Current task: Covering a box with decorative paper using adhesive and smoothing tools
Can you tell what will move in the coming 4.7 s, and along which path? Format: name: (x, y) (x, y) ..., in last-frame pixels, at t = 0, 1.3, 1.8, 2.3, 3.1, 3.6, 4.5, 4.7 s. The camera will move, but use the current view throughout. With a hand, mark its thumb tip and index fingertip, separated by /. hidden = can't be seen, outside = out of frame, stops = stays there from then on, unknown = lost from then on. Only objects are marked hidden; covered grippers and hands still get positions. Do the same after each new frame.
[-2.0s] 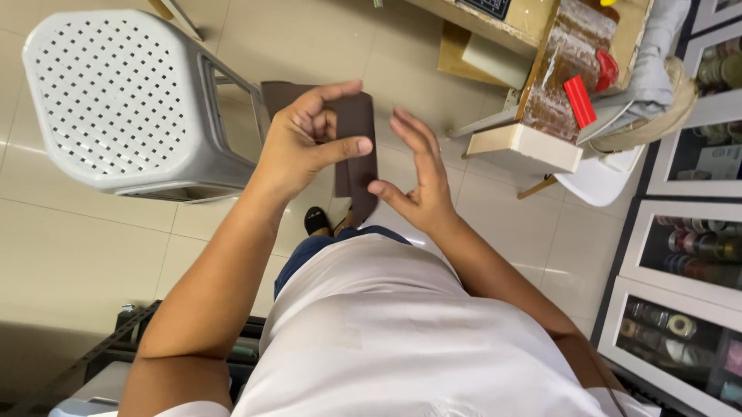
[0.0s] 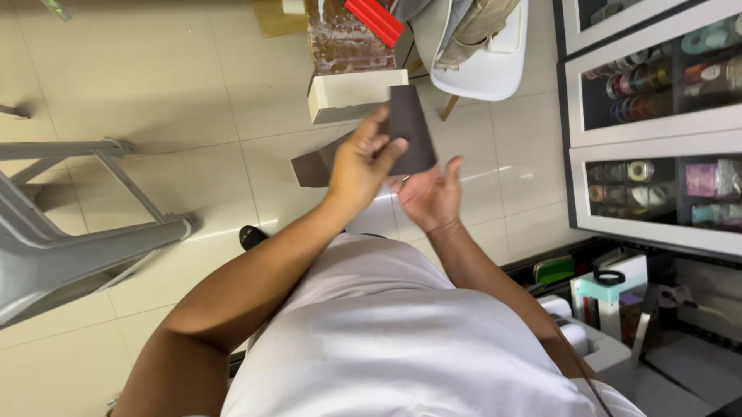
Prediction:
long dark brown paper strip: (409, 130) (381, 83) (380, 84) (378, 85) (367, 88) (366, 84) stops
left hand: (400, 142)/(392, 104) (315, 101)/(286, 82) (317, 100)/(283, 82) (315, 99)/(283, 87) (320, 103)/(281, 106) (330, 107)/(293, 99) (339, 105)/(350, 69) (344, 101)/(337, 70)
right hand: (454, 158)/(412, 164) (427, 83)/(433, 81) (428, 86)/(430, 83) (426, 86)/(429, 84) (414, 99)/(414, 111) (404, 97)/(414, 113) (382, 99)/(381, 79) (374, 94)/(382, 64)

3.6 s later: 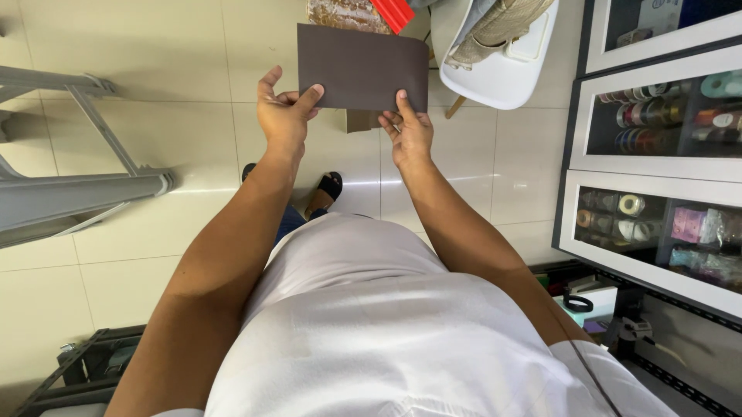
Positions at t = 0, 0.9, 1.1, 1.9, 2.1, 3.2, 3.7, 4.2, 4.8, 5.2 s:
red plastic squeegee: (393, 10) (393, 10) (393, 10) outside outside (299, 42) (300, 80) (301, 18) (347, 40) (363, 51)
left hand: (318, 88)/(280, 71) (329, 87)/(347, 49) (335, 84)/(332, 48) (298, 68)/(303, 69) (302, 68)/(300, 71) (305, 71)/(301, 67) (306, 69)/(302, 65) (304, 68)/(296, 65) (296, 56)/(294, 64) (291, 48)/(296, 64)
right hand: (402, 92)/(410, 110) (375, 90)/(377, 68) (368, 83)/(383, 51) (367, 1)/outside outside (322, 57)/(310, 47) (329, 87)/(308, 77) (315, 48)/(314, 20) (350, 61)/(364, 35) (360, 72)/(375, 52)

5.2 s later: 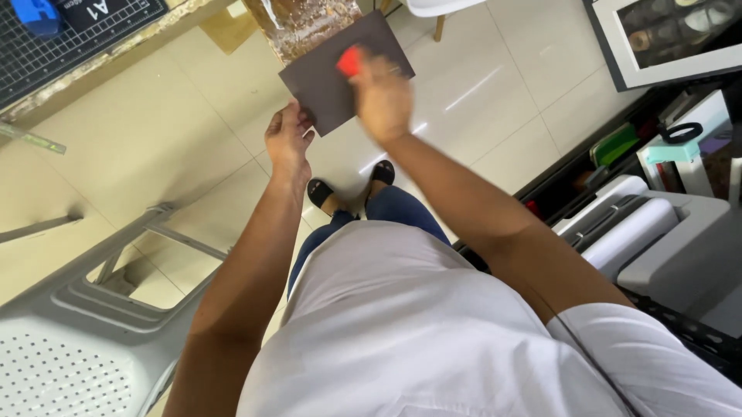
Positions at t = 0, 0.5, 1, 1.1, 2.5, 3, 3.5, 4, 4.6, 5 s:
long dark brown paper strip: (343, 76) (346, 69) (352, 64) (351, 60) (341, 67) (351, 74) (344, 70) (339, 69) (333, 83) (336, 80)
red plastic squeegee: (350, 61) (391, 38) (319, 76) (329, 73) (379, 57) (316, 107) (361, 71) (393, 80) (408, 79) (388, 69)
left hand: (291, 100)/(301, 109) (291, 99)/(299, 114) (287, 98)/(301, 108) (286, 98)/(302, 109) (343, 110)/(299, 100) (332, 115)/(303, 103) (346, 111)/(293, 97) (334, 125)/(327, 80) (357, 69)/(389, 55) (365, 68)/(385, 33)
right hand: (355, 78)/(357, 51) (384, 63)/(390, 33) (338, 82)/(338, 54) (351, 90)/(342, 61) (379, 82)/(381, 53) (335, 113)/(332, 86) (369, 91)/(368, 65) (391, 83)/(389, 70) (404, 85)/(404, 59) (400, 61)/(390, 61)

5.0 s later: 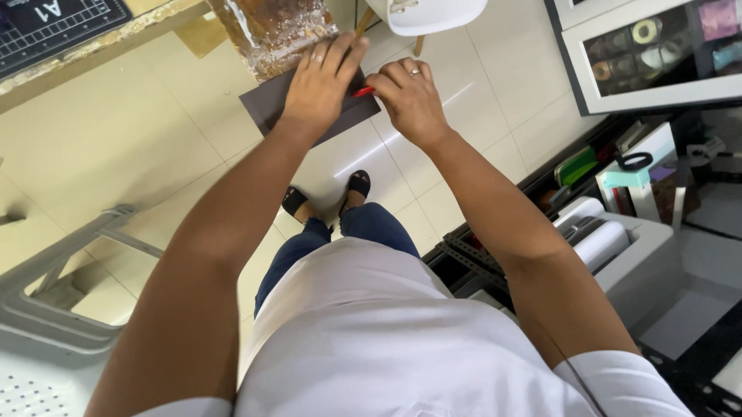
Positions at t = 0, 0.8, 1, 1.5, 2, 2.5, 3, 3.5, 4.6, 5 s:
long dark brown paper strip: (311, 97) (316, 90) (314, 96) (313, 96) (312, 93) (323, 86) (318, 100) stops
red plastic squeegee: (364, 91) (341, 66) (333, 71) (338, 120) (311, 116) (303, 115) (349, 82) (366, 57) (337, 60) (336, 67)
left hand: (341, 87)/(363, 55) (326, 129)/(309, 88) (327, 128)/(294, 90) (330, 123)/(262, 106) (329, 124)/(260, 109) (319, 126)/(261, 110) stops
right hand: (376, 85)/(366, 84) (356, 67)/(344, 64) (352, 74)/(339, 67) (352, 99)/(334, 106) (324, 103)/(313, 107) (324, 120)/(310, 92) (358, 95)/(347, 65) (373, 63)/(364, 45) (346, 59)/(337, 48) (340, 66)/(332, 53)

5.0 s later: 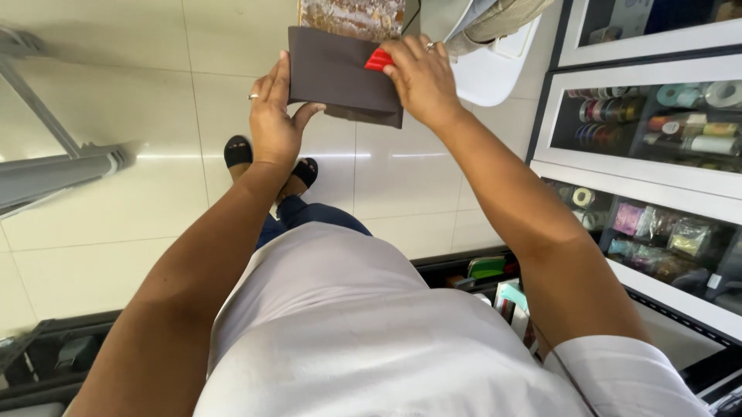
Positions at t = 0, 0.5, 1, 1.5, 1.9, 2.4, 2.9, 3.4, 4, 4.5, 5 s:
long dark brown paper strip: (345, 74) (331, 74) (342, 69) (342, 71) (339, 71) (352, 63) (355, 65) (358, 66) (361, 74) (354, 68) (340, 70)
red plastic squeegee: (379, 60) (311, 47) (397, 72) (314, 46) (381, 69) (295, 71) (287, 54) (286, 67) (282, 39) (281, 65) (384, 73)
left hand: (323, 100)/(282, 52) (325, 101)/(282, 53) (323, 105)/(285, 46) (283, 77)/(293, 64) (292, 70)/(292, 61) (290, 66)/(287, 65) (288, 66)/(287, 60) stops
right hand: (384, 62)/(383, 45) (320, 51)/(315, 32) (390, 78)/(410, 49) (324, 68)/(338, 31) (383, 83)/(389, 58) (317, 71)/(297, 55) (312, 61)/(295, 46) (320, 81)/(290, 54) (302, 55)/(290, 35) (313, 70)/(288, 49) (380, 84)/(395, 56)

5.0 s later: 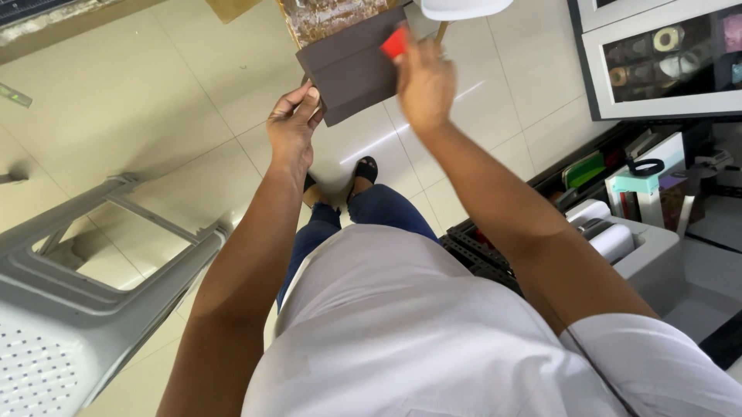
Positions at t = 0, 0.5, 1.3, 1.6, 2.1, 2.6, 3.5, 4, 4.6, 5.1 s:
red plastic squeegee: (395, 44) (379, 38) (373, 37) (411, 31) (357, 66) (339, 79) (394, 34) (387, 31) (314, 66) (309, 71)
left hand: (314, 89)/(312, 83) (313, 90)/(311, 87) (312, 88)/(309, 84) (308, 86)/(310, 89) (320, 78)/(298, 75) (310, 76)/(296, 71) (302, 76)/(303, 77) (296, 76)/(303, 77) (291, 82)/(301, 77) (286, 83)/(298, 75)
right hand: (397, 56)/(398, 24) (382, 62)/(390, 23) (379, 57)/(387, 29) (403, 50)/(414, 27) (369, 78)/(375, 45) (357, 89)/(355, 60) (385, 51)/(397, 19) (385, 55)/(397, 25) (357, 64)/(319, 56) (341, 68)/(313, 61)

